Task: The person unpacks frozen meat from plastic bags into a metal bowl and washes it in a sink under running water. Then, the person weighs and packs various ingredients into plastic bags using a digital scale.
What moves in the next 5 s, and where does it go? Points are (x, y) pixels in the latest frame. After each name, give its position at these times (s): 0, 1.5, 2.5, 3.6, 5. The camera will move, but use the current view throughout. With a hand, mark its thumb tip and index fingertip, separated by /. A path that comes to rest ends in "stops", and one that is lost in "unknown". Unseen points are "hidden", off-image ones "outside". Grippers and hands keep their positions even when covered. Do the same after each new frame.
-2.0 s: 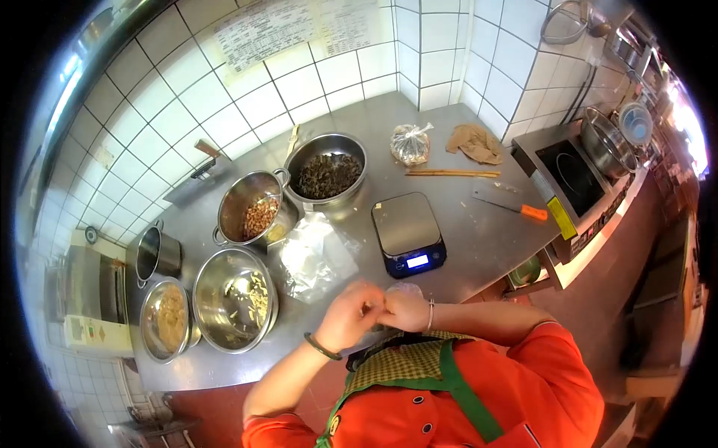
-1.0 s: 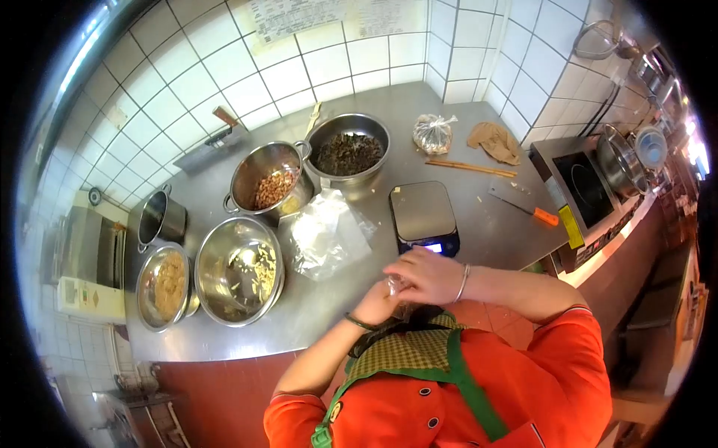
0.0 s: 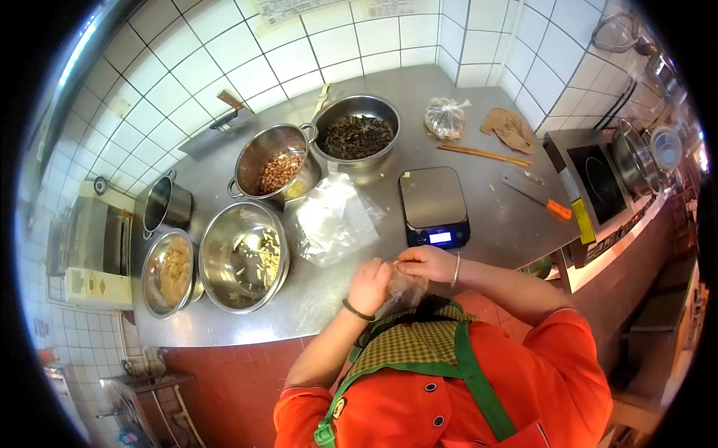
knotted clear bag of mixed ingredients: (402, 291) (401, 278) (402, 279) (464, 94) (468, 100)
brown cloth: (509, 129) (509, 129) (509, 129) (509, 129) (511, 230)
left hand: (388, 275)/(390, 268) (391, 266)/(375, 250) (389, 275)/(385, 273) (356, 274)/(354, 263) (389, 310)/(392, 301)
right hand: (401, 268)/(397, 267) (397, 258)/(399, 255) (403, 264)/(400, 262) (478, 75)/(475, 73) (525, 230)/(517, 222)

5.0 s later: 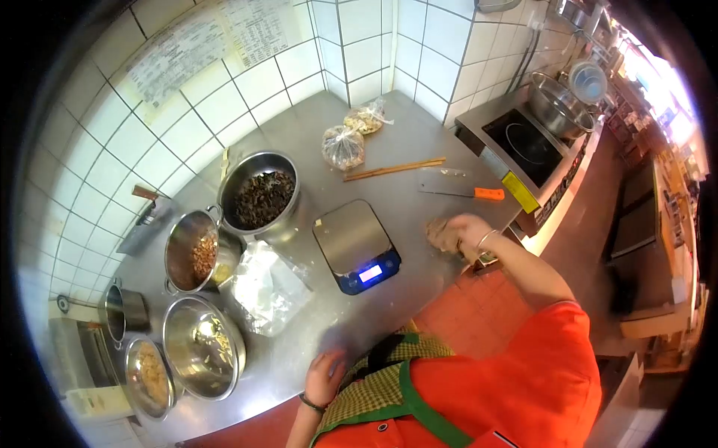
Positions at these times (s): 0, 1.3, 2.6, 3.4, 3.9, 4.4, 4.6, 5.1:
brown cloth: (445, 236) (312, 323) (294, 333) (259, 384) stops
stack of empty clear plastic bags: (269, 288) (264, 283) (244, 308) (242, 303) (203, 338) (204, 333) (220, 324) (228, 321)
single clear plastic bag: hidden hidden hidden hidden hidden (196, 353) (193, 356) (207, 369)
large steel bowl of pale slices: (203, 347) (203, 347) (203, 347) (170, 319) (158, 305) stops
left hand: (342, 364)/(342, 355) (260, 312)/(258, 308) (248, 378)/(246, 370) (178, 358)/(179, 353) (221, 351)/(211, 338) (200, 362)/(193, 356) (200, 367)/(190, 359) (202, 376)/(191, 365)
right hand: (459, 231)/(449, 226) (326, 338)/(316, 318) (311, 337)/(297, 330) (267, 318)/(261, 300) (228, 334)/(235, 312) (208, 347)/(202, 339) (208, 342)/(210, 332) (217, 355)/(223, 347)

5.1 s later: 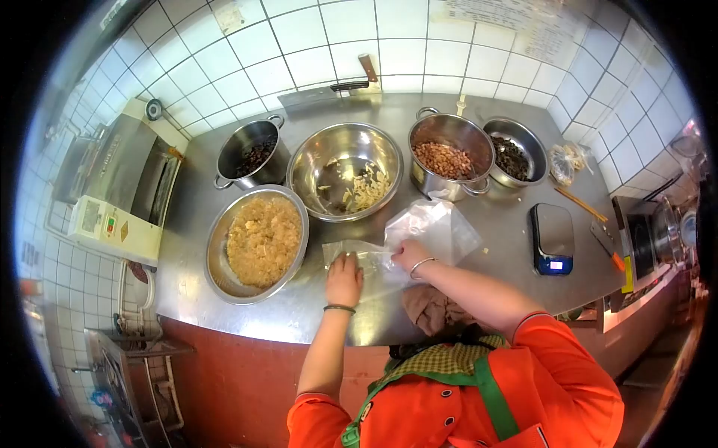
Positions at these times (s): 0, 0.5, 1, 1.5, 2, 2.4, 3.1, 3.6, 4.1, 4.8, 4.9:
single clear plastic bag: (368, 267) (376, 257) (382, 256) (416, 257) (448, 246) (517, 235) (591, 220) (591, 226) (574, 224) stops
left hand: (360, 271)/(353, 254) (382, 268)/(377, 260) (379, 268)/(374, 257) (365, 267)/(362, 269) (411, 248)/(413, 235) (472, 255)/(476, 241) (578, 221)/(580, 209) (572, 225)/(575, 205) (559, 224)/(561, 199) (563, 230)/(560, 202) (564, 229)/(561, 201)
right hand: (391, 259)/(399, 254) (395, 249)/(391, 248) (397, 258)/(399, 256) (459, 222)/(462, 222) (486, 247)/(486, 231) (546, 255)/(557, 230) (602, 212)/(601, 196) (602, 213)/(597, 207) (582, 228)/(579, 224) (513, 173)/(502, 156) (509, 172)/(499, 162)

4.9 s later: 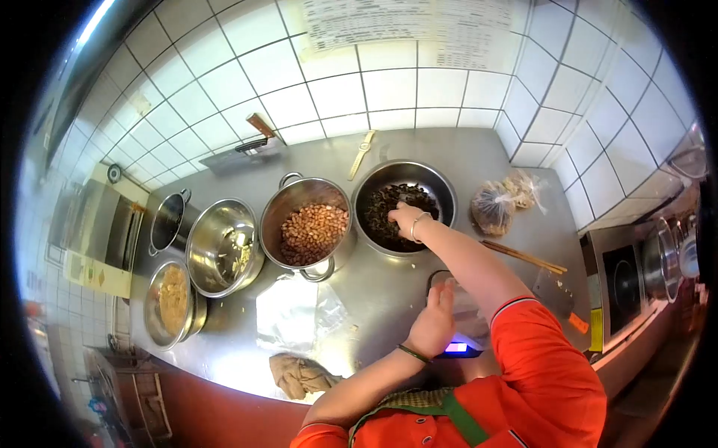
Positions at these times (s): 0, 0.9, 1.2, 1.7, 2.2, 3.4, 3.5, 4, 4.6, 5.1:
single clear plastic bag: (466, 310) (481, 305) (475, 324) (467, 321) (469, 313) (462, 303) (463, 301) (475, 312) (448, 325) (435, 305)
handful of dark dried pieces: (398, 218) (464, 303) (463, 306) (463, 306) (463, 306) (463, 306) (463, 306) hidden hidden hidden
handful of peanuts: hidden hidden hidden hidden hidden (320, 229) (376, 250) (466, 304) stops
left hand: (448, 317)/(446, 281) (440, 314)/(447, 277) (444, 320)/(448, 295) (444, 321)/(444, 294) (438, 315)/(443, 281) (431, 309)/(437, 280) (434, 308)/(434, 275) (436, 318)/(444, 283) (419, 336)/(411, 298) (218, 290)/(222, 288)
right hand: (403, 231)/(392, 219) (474, 309)/(466, 298) (443, 290)/(435, 284) (391, 280)/(385, 278) (478, 305)/(471, 297) (310, 231)/(312, 230) (359, 255)/(360, 253) (466, 300)/(459, 288) (402, 318)/(385, 298) (240, 272)/(243, 252)

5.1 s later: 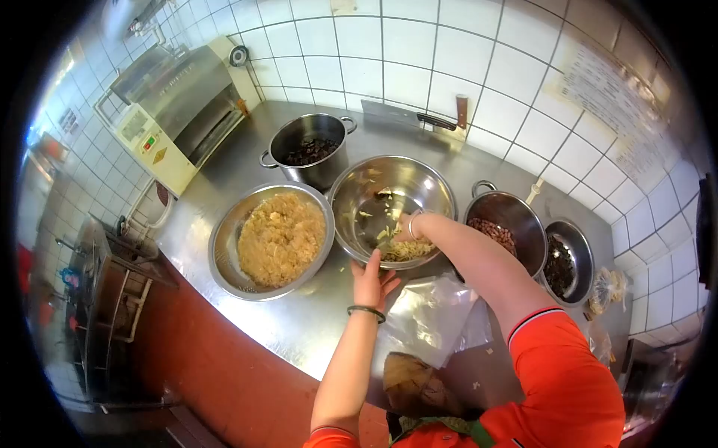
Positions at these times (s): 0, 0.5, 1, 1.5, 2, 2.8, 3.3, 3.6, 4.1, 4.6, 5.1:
single clear plastic bag: (598, 342) (598, 342) (598, 342) (598, 342) (602, 362) (585, 357) stops
steel colander of golden food: (271, 241) (271, 241) (271, 241) (271, 241) (271, 241) (271, 241) (271, 241) (270, 242) (272, 236) (267, 232) (419, 293)
handful of pale slices: hidden (394, 249) (395, 254) (443, 205) (620, 323) (572, 354) stops
left hand: (382, 259)/(370, 256) (395, 265)/(380, 250) (377, 247)/(382, 249) (390, 274)/(380, 271) (583, 373)/(589, 362) (574, 359)/(589, 343) (430, 338)/(405, 316) (244, 275)/(259, 277) (248, 277)/(257, 275) (237, 283)/(245, 275) (337, 373)/(342, 351)
right hand: (397, 247)/(401, 226) (397, 258)/(389, 246) (383, 255)/(384, 259) (441, 180)/(439, 193) (629, 303)/(625, 314) (585, 363)/(582, 362) (593, 354)/(593, 346) (360, 303)/(348, 286) (342, 287)/(333, 271) (487, 320)/(483, 306) (582, 391)/(583, 378)

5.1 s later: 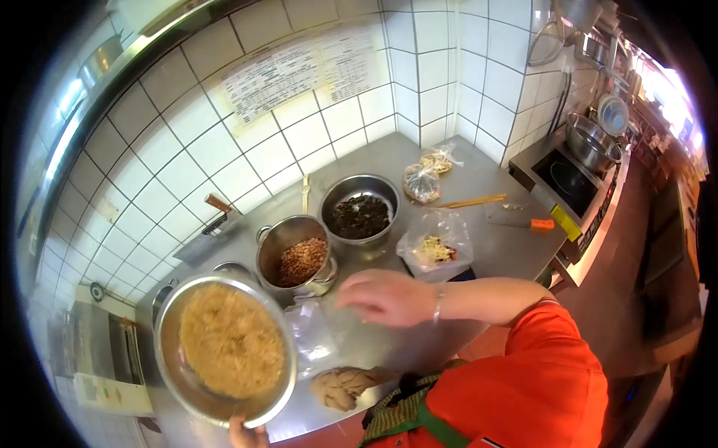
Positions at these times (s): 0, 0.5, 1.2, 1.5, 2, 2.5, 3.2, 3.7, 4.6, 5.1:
single clear plastic bag: (435, 245) (435, 245) (435, 245) (435, 245) (435, 245) (443, 240) (434, 240) (437, 243) (425, 243) (372, 281)
steel colander of golden food: (226, 349) (437, 179) (504, 213) (502, 217) stops
handful of golden food: hidden hidden (511, 210) (516, 205) (518, 206) (517, 201) (433, 243) (433, 241) (427, 245) (369, 290)
left hand: (240, 417)/(238, 405) (440, 237)/(427, 228) (496, 239)/(492, 241) (495, 247)/(496, 252) (419, 245)/(414, 232) (427, 244)/(423, 220) (412, 256)/(407, 225) (416, 259)/(417, 232) (392, 260)/(396, 228) (349, 310)/(342, 284)
right hand: (356, 310)/(344, 303) (450, 203)/(453, 177) (505, 203)/(500, 210) (509, 199)/(502, 204) (514, 198)/(507, 202) (513, 193)/(505, 197) (425, 239)/(420, 239) (449, 255)/(440, 243) (440, 233)/(435, 227) (366, 282)/(365, 284)

